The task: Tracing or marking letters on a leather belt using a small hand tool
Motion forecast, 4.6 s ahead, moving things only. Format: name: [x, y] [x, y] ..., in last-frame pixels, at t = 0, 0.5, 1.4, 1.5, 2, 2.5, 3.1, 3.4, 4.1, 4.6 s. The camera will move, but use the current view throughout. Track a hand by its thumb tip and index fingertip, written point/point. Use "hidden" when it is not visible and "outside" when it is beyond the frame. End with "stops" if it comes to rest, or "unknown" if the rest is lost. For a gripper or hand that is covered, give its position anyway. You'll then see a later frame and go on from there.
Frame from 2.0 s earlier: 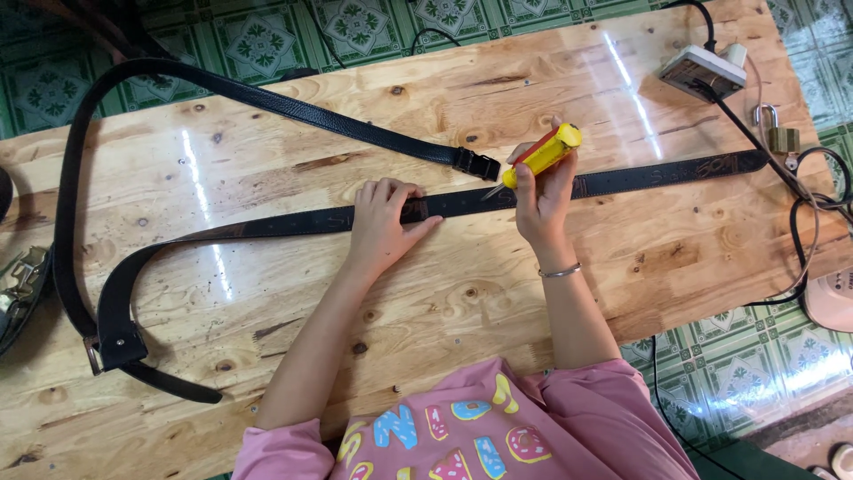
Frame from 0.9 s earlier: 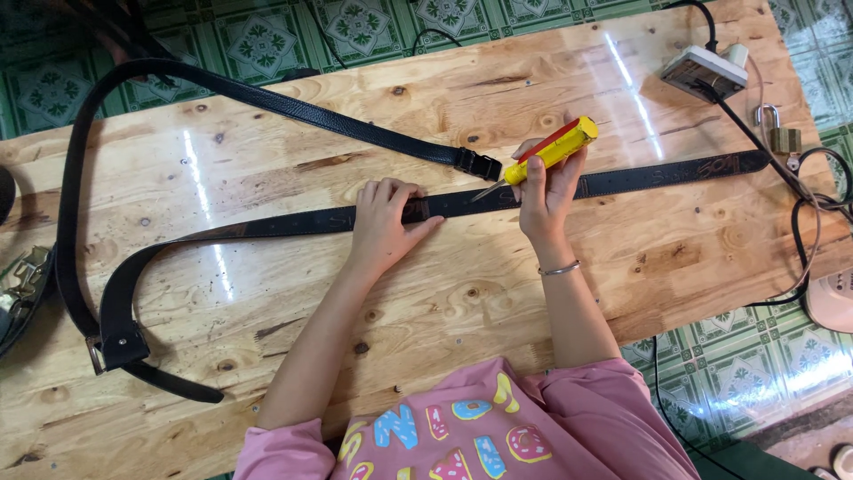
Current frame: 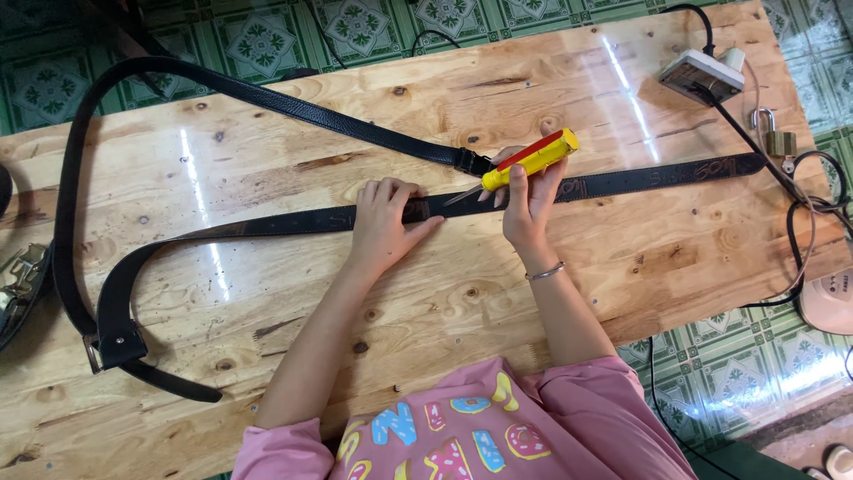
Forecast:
yellow and red screwdriver: [525, 161] [543, 157] [504, 155] [502, 154] [507, 162] [565, 149] [551, 169] [539, 162] [505, 167] [517, 189]
right hand: [524, 166]/[544, 134] [540, 160]/[569, 126] [486, 166]/[505, 131] [484, 169]/[503, 137] [474, 166]/[490, 165] [527, 146]/[535, 139] [522, 161]/[532, 154] [513, 145]/[552, 127] [498, 136]/[517, 139] [524, 190]/[512, 166]

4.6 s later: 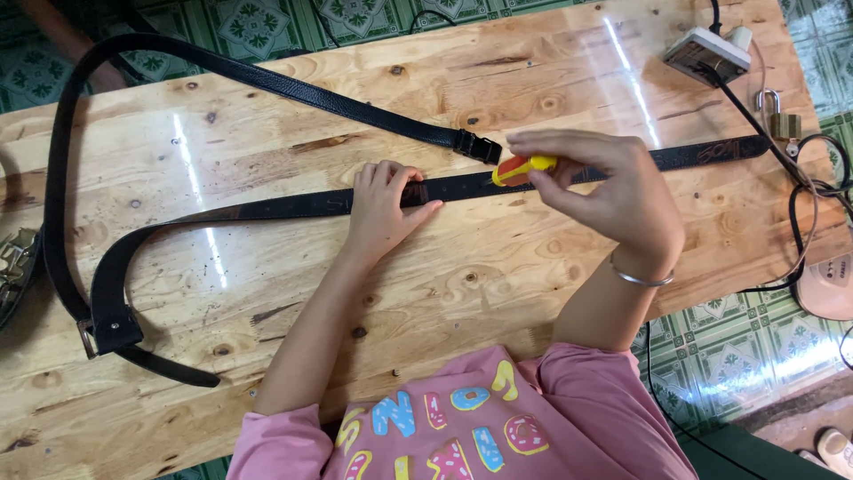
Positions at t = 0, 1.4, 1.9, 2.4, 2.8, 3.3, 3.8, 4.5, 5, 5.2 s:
yellow and red screwdriver: [521, 169] [491, 181] [486, 211] [470, 150] [489, 174] [694, 172] [703, 154] [710, 160] [709, 141] [707, 138]
left hand: [439, 202]/[419, 183] [439, 204]/[425, 180] [441, 204]/[426, 179] [440, 205]/[427, 175] [440, 206]/[427, 178] [430, 201]/[408, 194] stops
right hand: [528, 170]/[516, 145] [491, 198]/[488, 179] [491, 231]/[480, 217] [463, 160]/[451, 128] [508, 181]/[481, 149] [700, 162]/[722, 139] [713, 148]/[729, 126] [724, 155]/[741, 135] [728, 104]/[737, 107] [725, 105]/[765, 100]

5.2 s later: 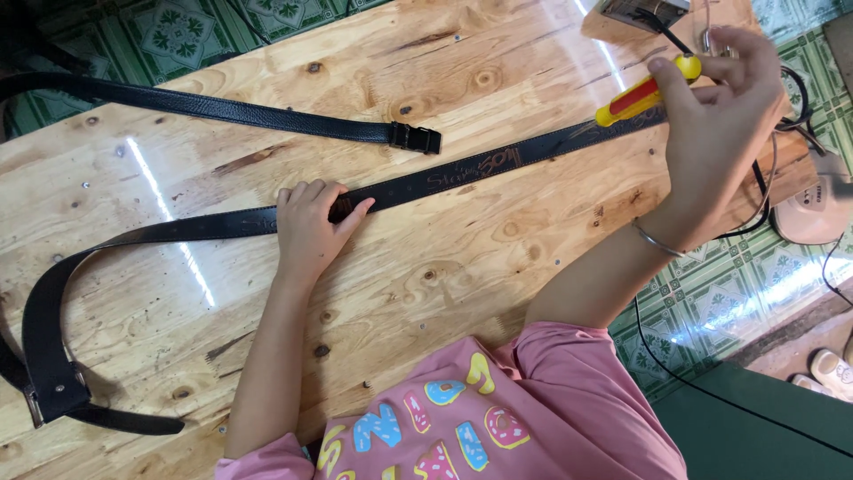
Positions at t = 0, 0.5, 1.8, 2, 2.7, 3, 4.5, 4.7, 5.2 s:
yellow and red screwdriver: [642, 93] [659, 104] [632, 89] [642, 78] [664, 89] [643, 83] [618, 92] [614, 88] [641, 106]
right hand: [655, 55]/[695, 43] [691, 65]/[682, 70] [644, 71]/[674, 37] [647, 67]/[661, 40] [640, 68]/[657, 47] [633, 93]/[665, 45] [620, 57]/[664, 59] [616, 68]/[644, 43] [659, 110]/[652, 84]

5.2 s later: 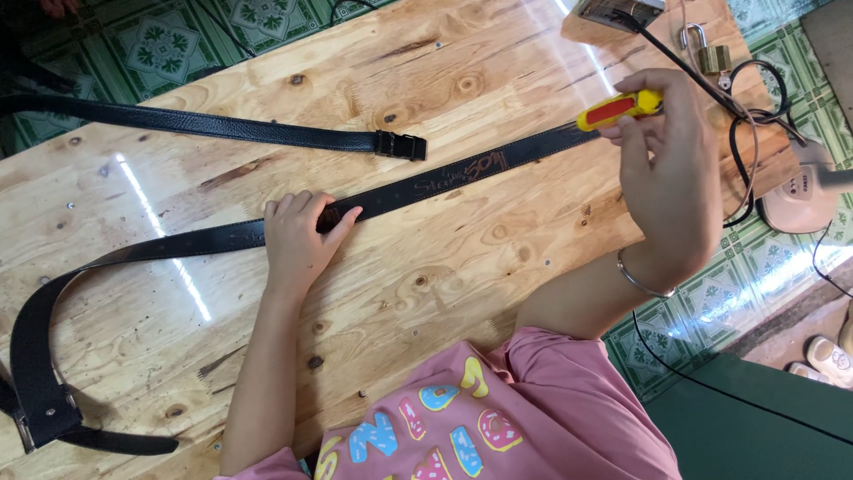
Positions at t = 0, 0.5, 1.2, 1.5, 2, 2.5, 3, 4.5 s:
yellow and red screwdriver: [616, 111] [610, 115] [597, 100] [608, 95] [623, 100] [643, 103] [646, 102] [590, 112]
right hand: [633, 114]/[624, 89] [628, 115]/[617, 94] [606, 74]/[603, 67] [624, 80]/[641, 49] [630, 85]/[655, 48] [652, 88]/[669, 62] [662, 85]/[677, 63] [596, 101]/[633, 39]

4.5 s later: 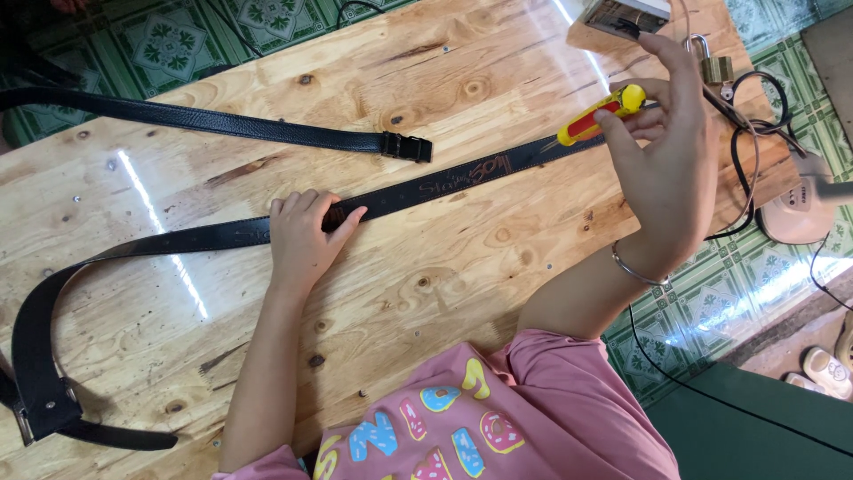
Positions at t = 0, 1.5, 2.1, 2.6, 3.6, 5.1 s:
yellow and red screwdriver: [597, 117] [599, 93] [602, 99] [602, 95] [412, 184] [434, 156]
left hand: [363, 211]/[338, 205] [363, 209]/[338, 205] [363, 209]/[338, 205] [361, 208]/[338, 204] [341, 201]/[337, 202] [343, 201]/[335, 202]
right hand: [604, 107]/[642, 47] [603, 52]/[610, 49] [603, 68]/[621, 48] [600, 66]/[626, 36] [413, 204]/[408, 164] [445, 163]/[429, 126]

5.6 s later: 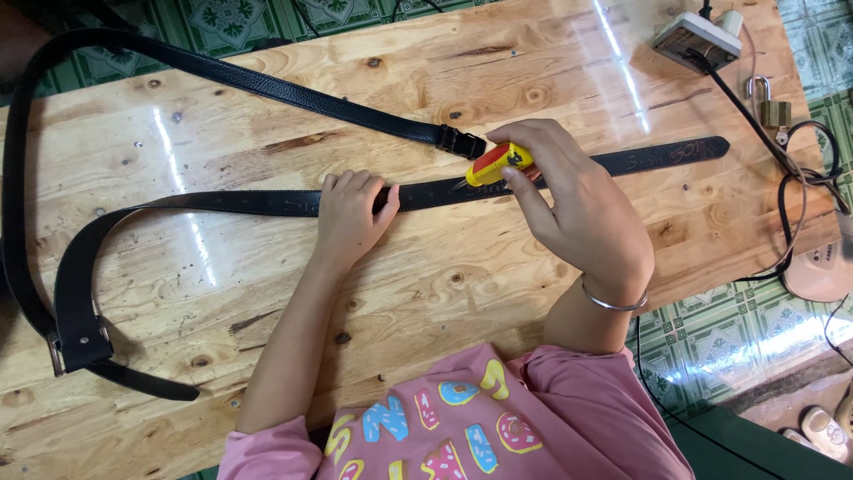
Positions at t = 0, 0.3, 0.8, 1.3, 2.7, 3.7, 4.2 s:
yellow and red screwdriver: [496, 165] [494, 166] [491, 162] [474, 172] [443, 159] [487, 159] [482, 155]
right hand: [508, 171]/[495, 135] [505, 172]/[492, 139] [501, 163]/[491, 127] [473, 183]/[469, 149] [432, 169]/[433, 131] [489, 158]/[486, 123] [486, 152]/[482, 119]

